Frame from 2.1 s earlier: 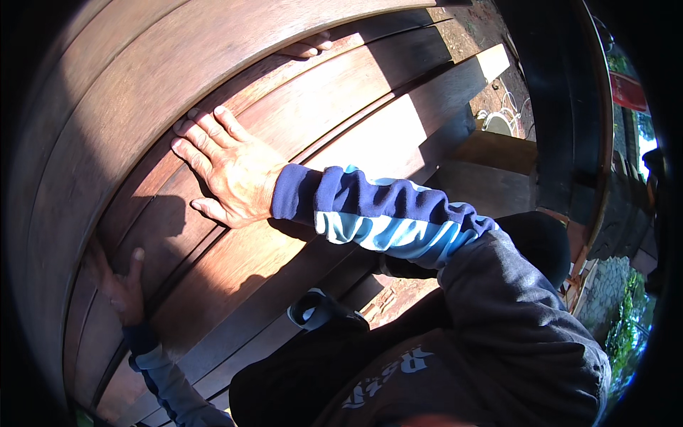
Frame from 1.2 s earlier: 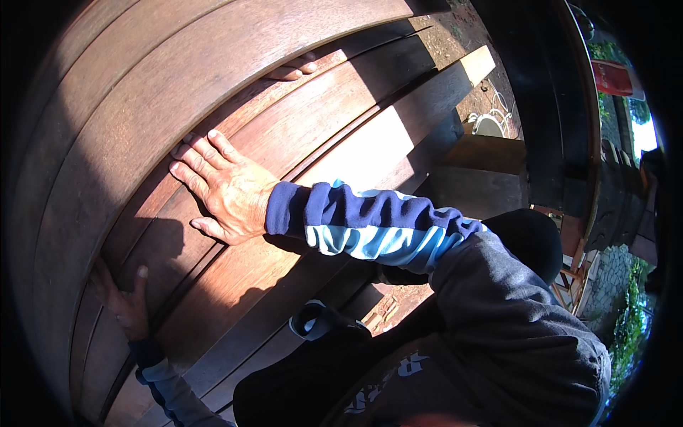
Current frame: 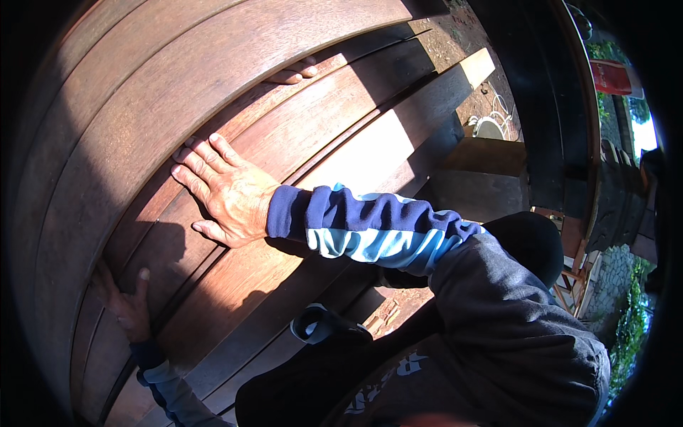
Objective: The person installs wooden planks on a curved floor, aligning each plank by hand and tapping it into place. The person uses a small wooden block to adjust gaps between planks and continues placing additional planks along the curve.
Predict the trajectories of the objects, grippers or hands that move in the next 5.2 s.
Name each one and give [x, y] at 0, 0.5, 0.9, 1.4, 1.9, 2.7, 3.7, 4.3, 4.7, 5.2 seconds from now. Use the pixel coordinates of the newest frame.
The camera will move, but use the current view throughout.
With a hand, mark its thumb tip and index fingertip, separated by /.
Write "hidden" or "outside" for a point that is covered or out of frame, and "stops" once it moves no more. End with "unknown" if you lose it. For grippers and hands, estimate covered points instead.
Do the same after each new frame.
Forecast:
small thin wooden wedge: [424, 32] [424, 32] [424, 32] [424, 32] [424, 32] [408, 40] [436, 49] [198, 230] [167, 255] [142, 245]
left hand: [140, 270]/[97, 255] [140, 271]/[96, 255] [139, 270]/[95, 254] [139, 271]/[96, 257] [137, 271]/[95, 254] [137, 274]/[94, 260] [142, 277]/[96, 263] [142, 259]/[101, 243] [128, 251]/[106, 239] [129, 254]/[102, 238]

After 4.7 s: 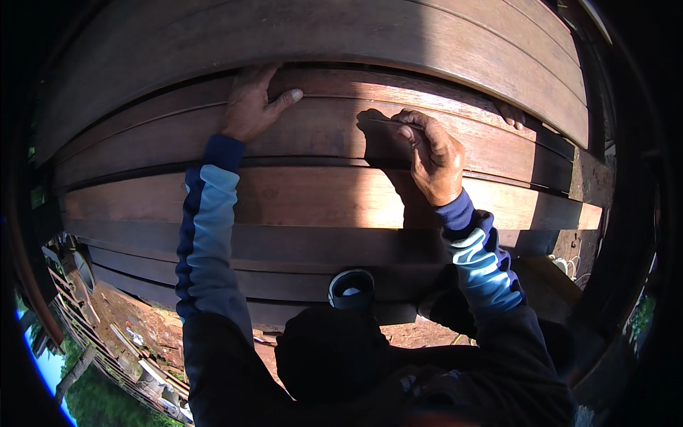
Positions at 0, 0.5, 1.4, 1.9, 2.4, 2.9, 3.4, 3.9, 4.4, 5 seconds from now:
small thin wooden wedge: [391, 123] [371, 97] [372, 96] [372, 92] [372, 89] [368, 98] [365, 94] [361, 90] hidden hidden
left hand: [301, 94]/[280, 70] [303, 96]/[282, 65] [302, 96]/[283, 65] [300, 96]/[287, 62] [300, 98]/[284, 64] [261, 101]/[239, 67] [259, 103]/[237, 78] [256, 100]/[236, 94] [253, 97]/[236, 80] [264, 141]/[223, 80]
right hand: [404, 129]/[402, 118] [395, 107]/[392, 94] [397, 100]/[386, 94] [397, 106]/[386, 94] [394, 110]/[388, 98] [400, 115]/[394, 93] [398, 115]/[390, 104] [392, 110]/[384, 104] [367, 114]/[362, 102] [329, 205]/[325, 169]

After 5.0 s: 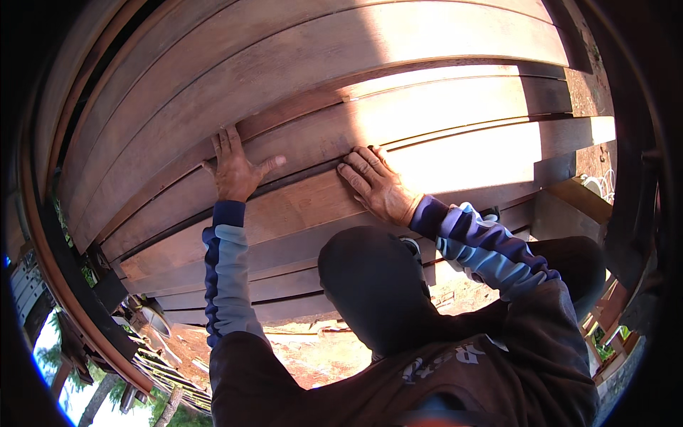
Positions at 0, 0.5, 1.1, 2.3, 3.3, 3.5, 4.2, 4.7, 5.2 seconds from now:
left hand: [284, 160]/[228, 123] [279, 160]/[224, 127] [285, 162]/[230, 131] [256, 155]/[237, 126] [254, 154]/[236, 126] [255, 154]/[236, 125] [254, 155]/[235, 125] [293, 153]/[237, 121] [293, 152]/[235, 119]
right hand: [355, 194]/[341, 167] [344, 192]/[330, 165] [350, 191]/[336, 165] [270, 168]/[263, 135] [270, 168]/[263, 134] [270, 168]/[264, 135] [269, 168]/[263, 135] [350, 98]/[352, 83] [349, 89]/[353, 91]

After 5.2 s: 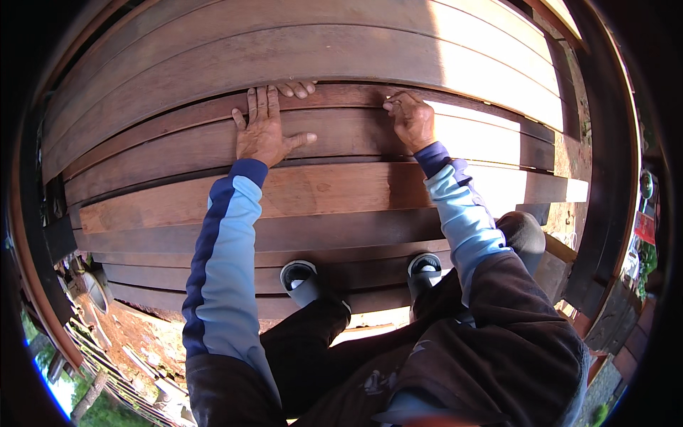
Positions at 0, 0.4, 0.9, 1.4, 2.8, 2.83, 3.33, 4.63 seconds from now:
small thin wooden wedge: [388, 99] [375, 126] [214, 147] [172, 132] [159, 138] [158, 138] [159, 135] [149, 138]
left hand: [316, 139]/[270, 90] [275, 144]/[230, 103] [199, 152]/[173, 142] [203, 168]/[192, 145] [134, 136]/[134, 122] [134, 135]/[134, 122] [136, 136]/[134, 123] [137, 141]/[134, 123]
right hand: [389, 100]/[390, 104] [384, 129]/[381, 121] [225, 150]/[223, 147] [180, 132]/[178, 126] [164, 135]/[164, 130] [162, 135]/[162, 130] [158, 133]/[163, 126] [121, 157]/[137, 130]

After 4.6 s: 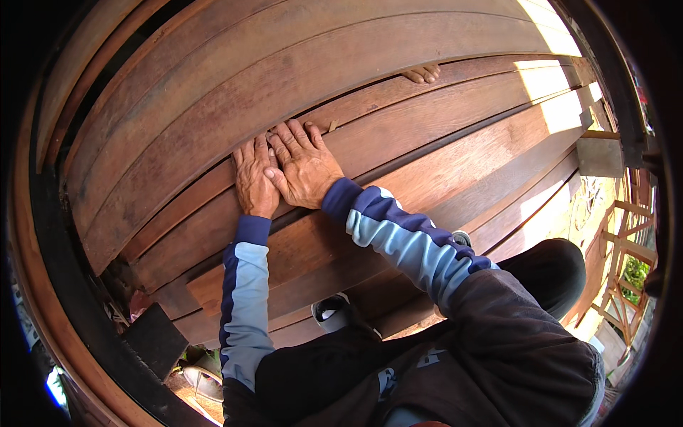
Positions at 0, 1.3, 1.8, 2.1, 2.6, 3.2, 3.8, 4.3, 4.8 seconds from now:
small thin wooden wedge: [332, 126] [332, 126] [332, 126] [332, 126] [332, 126] [332, 126] [332, 126] [335, 125] [349, 136]
left hand: [276, 151]/[260, 129] [255, 198]/[198, 171] [254, 198]/[197, 171] stops
right hand: [267, 171]/[273, 135] [306, 212]/[306, 182] [305, 212]/[306, 182] [308, 211]/[304, 182] [307, 211]/[305, 183] [307, 211]/[307, 182] [333, 169]/[335, 152] [339, 120]/[339, 119] [351, 134]/[349, 131]

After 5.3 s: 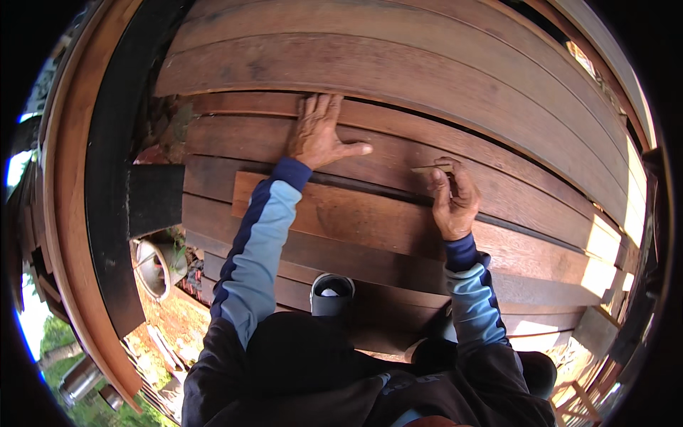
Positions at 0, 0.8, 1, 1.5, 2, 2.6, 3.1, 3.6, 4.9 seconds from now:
small thin wooden wedge: [429, 169] [210, 110] [209, 108] [202, 108] [205, 107] [201, 112] stops
left hand: [367, 151]/[335, 93] [202, 96]/[206, 89] [209, 91]/[212, 87] [211, 90]/[217, 87] [214, 93]/[216, 92] [207, 97]/[207, 96] [205, 98]/[206, 96] [211, 103]/[199, 106] [290, 137]/[271, 96]
right hand: [435, 171]/[436, 164] [223, 108]/[220, 104] [218, 106]/[215, 102] [206, 110]/[208, 105] [209, 110]/[211, 106] [300, 139]/[294, 120] [300, 120]/[306, 97] [254, 141]/[278, 104] [266, 139]/[278, 98]

